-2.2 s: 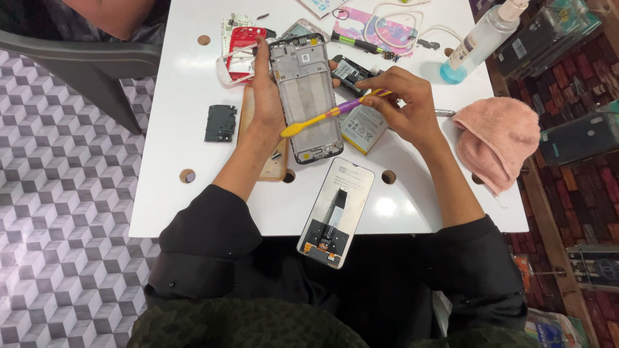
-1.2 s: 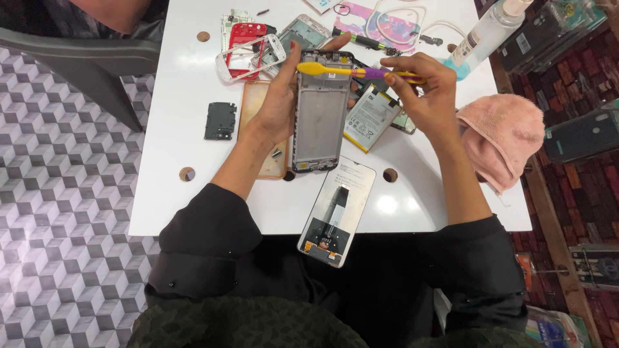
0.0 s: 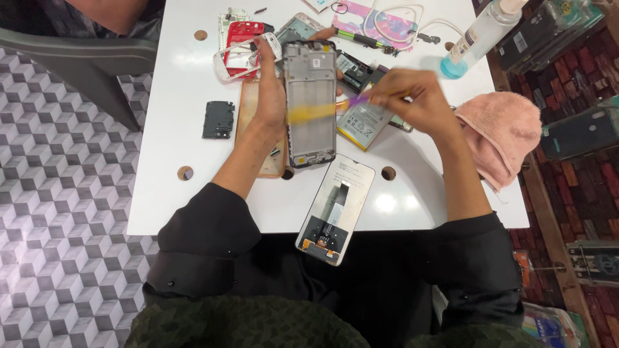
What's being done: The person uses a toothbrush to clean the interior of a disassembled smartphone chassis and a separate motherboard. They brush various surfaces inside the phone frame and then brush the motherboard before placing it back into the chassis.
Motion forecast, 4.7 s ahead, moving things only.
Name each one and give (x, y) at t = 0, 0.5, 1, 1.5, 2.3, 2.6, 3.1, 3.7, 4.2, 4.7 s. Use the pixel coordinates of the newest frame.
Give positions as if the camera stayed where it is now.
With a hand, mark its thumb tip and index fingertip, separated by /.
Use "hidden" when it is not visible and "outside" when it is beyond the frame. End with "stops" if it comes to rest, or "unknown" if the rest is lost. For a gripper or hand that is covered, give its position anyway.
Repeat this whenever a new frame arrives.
yellow and purple toothbrush: (346, 103) (353, 68) (351, 84) (371, 76) (378, 96) (374, 100) (373, 104) (359, 117) (370, 110) (391, 65)
grey smartphone chassis: (310, 104) (312, 108) (309, 102) (305, 98) (281, 77) (274, 72) (274, 72) (279, 74) (275, 72) (277, 85)
left hand: (251, 41)/(330, 32) (253, 47)/(325, 38) (262, 43)/(323, 29) (253, 37)/(317, 25) (214, 34)/(270, 2) (202, 41)/(250, 2) (202, 42)/(249, 2) (205, 46)/(256, 5) (204, 44)/(253, 5) (226, 17)/(291, 11)
right hand: (371, 102)/(366, 96) (381, 77)/(377, 64) (376, 90)/(373, 78) (399, 82)/(397, 72) (404, 97)/(400, 85) (401, 99)/(396, 86) (399, 100)/(394, 92) (385, 112)/(378, 103) (397, 103)/(392, 91) (416, 69)/(417, 60)

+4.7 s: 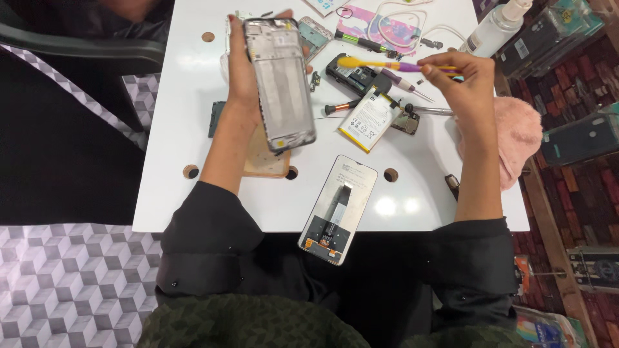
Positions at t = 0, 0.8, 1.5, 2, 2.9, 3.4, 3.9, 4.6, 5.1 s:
yellow and purple toothbrush: (395, 66) (386, 56) (379, 51) (366, 54) (404, 84) (407, 46) (431, 59) (453, 147) (478, 171)
grey smartphone chassis: (280, 85) (307, 140) (313, 147) (322, 172) (344, 126) (346, 110) (371, 130) (368, 182) (372, 208)
left hand: (229, 16)/(295, 10) (308, 83)/(317, 91) (318, 95)/(313, 88) (326, 118)/(322, 112) (329, 68)/(328, 62) (296, 44)/(302, 38) (314, 232)/(313, 207) (330, 250)/(326, 232) (327, 260)/(328, 254)
right hand: (420, 69)/(420, 61) (415, 63)/(417, 57) (395, 73)/(407, 87) (374, 91)/(400, 91) (379, 87)/(378, 105) (369, 101)/(403, 107) (394, 116)/(423, 131) (399, 177)/(410, 195) (410, 202)/(422, 225)

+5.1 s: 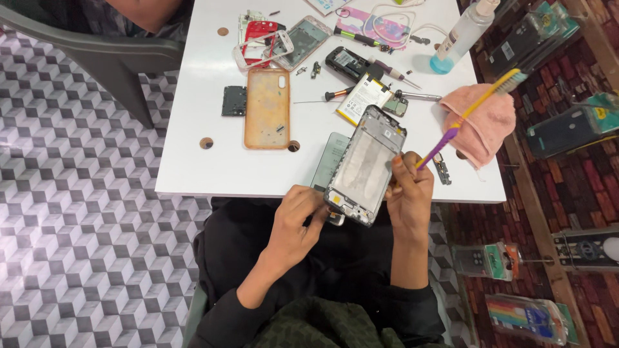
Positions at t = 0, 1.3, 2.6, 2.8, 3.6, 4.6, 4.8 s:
yellow and purple toothbrush: (457, 126) (490, 166) (454, 149) (452, 148) (430, 146) (396, 146) (386, 145)
grey smartphone chassis: (367, 165) (377, 184) (365, 186) (364, 182) (353, 182) (348, 186) (346, 185)
left hand: (325, 207)/(326, 200) (329, 229)/(337, 211) (332, 227)/(338, 213) (333, 226)/(339, 213) (325, 229)/(329, 210) (323, 225)/(329, 217) (322, 224)/(329, 216)
right hand: (399, 157)/(410, 179) (411, 186)/(425, 207) (395, 179)/(411, 199) (393, 178)/(409, 199) (377, 176)/(392, 194) (368, 178)/(381, 192) (366, 176)/(373, 184)

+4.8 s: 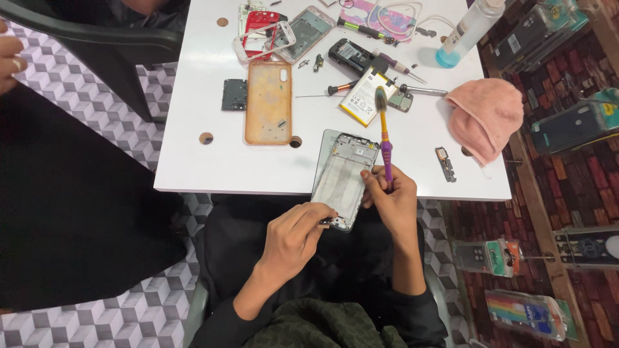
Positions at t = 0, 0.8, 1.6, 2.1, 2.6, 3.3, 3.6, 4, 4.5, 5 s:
yellow and purple toothbrush: (386, 141) (378, 263) (355, 287) (367, 295) (360, 285) (364, 277) (373, 275) (376, 272) (366, 281) (354, 279)
grey smartphone chassis: (345, 182) (343, 182) (348, 181) (341, 180) (350, 177) (350, 174) (350, 173) (348, 172) (347, 172) (339, 167)
phone display panel with flex cable: (322, 167) (322, 167) (322, 167) (322, 167) (322, 167) (332, 156) (332, 154) hidden hidden hidden
left hand: (321, 221)/(328, 213) (328, 206)/(331, 197) (325, 209)/(327, 178) (324, 215)/(327, 197) (329, 210)/(332, 189) (332, 212)/(346, 187) (332, 212)/(341, 201) (334, 215)/(339, 203) (336, 207)/(339, 200) (330, 212)/(331, 196)
right hand: (365, 173)/(372, 180) (340, 237)/(372, 244) (334, 230)/(361, 244) (340, 229)/(366, 242) (340, 225)/(365, 239) (346, 225)/(372, 229) (347, 223)/(375, 229) (348, 226)/(379, 226) (348, 225)/(370, 231) (337, 215)/(360, 227)

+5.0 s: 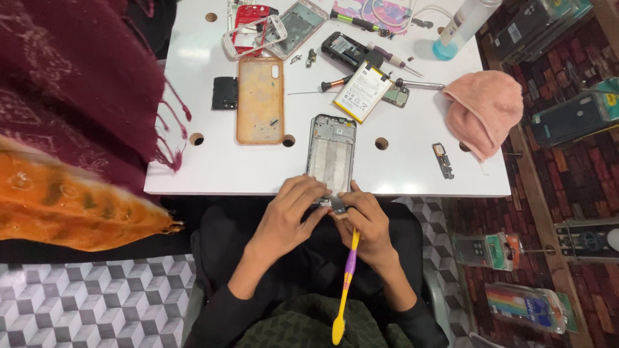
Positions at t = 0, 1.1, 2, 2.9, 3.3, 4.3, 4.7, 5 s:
yellow and purple toothbrush: (348, 276) (333, 267) (375, 236) (406, 106) (403, 115) (391, 123) stops
grey smartphone chassis: (331, 162) (323, 156) stops
left hand: (323, 209)/(323, 192) (304, 186)/(309, 176) (308, 138)/(313, 136) (319, 149)/(320, 144) (330, 194)/(324, 172) (324, 193)/(308, 174) (327, 196)/(314, 180) (329, 192)/(314, 176)
right hand: (331, 211)/(353, 223) (331, 205)/(345, 215) (344, 186)/(360, 198) (389, 140)/(415, 113) (383, 150)/(410, 113) (362, 133)/(374, 106) (351, 114)/(383, 80) (358, 113)/(398, 69)

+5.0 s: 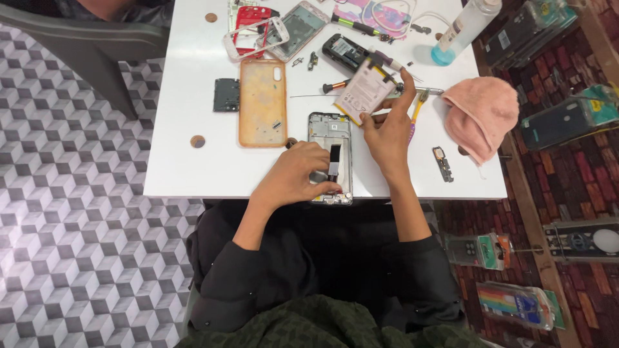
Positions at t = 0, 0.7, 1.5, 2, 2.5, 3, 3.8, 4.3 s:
grey smartphone chassis: (330, 158) (325, 156) (314, 148) (316, 151) (317, 150) (316, 151) (318, 153) (312, 148)
left hand: (337, 192)/(321, 176) (318, 206)/(325, 190) (312, 189)/(310, 174) (316, 194)/(313, 177) (319, 194)/(313, 176) (320, 195)/(313, 178) (315, 205)/(319, 186) (317, 190)/(309, 173)
right hand: (364, 114)/(407, 72) (360, 114)/(389, 77) (338, 202)/(337, 192) (330, 198)/(335, 194) (332, 195)/(331, 188) (328, 208)/(331, 193) (334, 208)/(352, 180) (336, 202)/(346, 181)

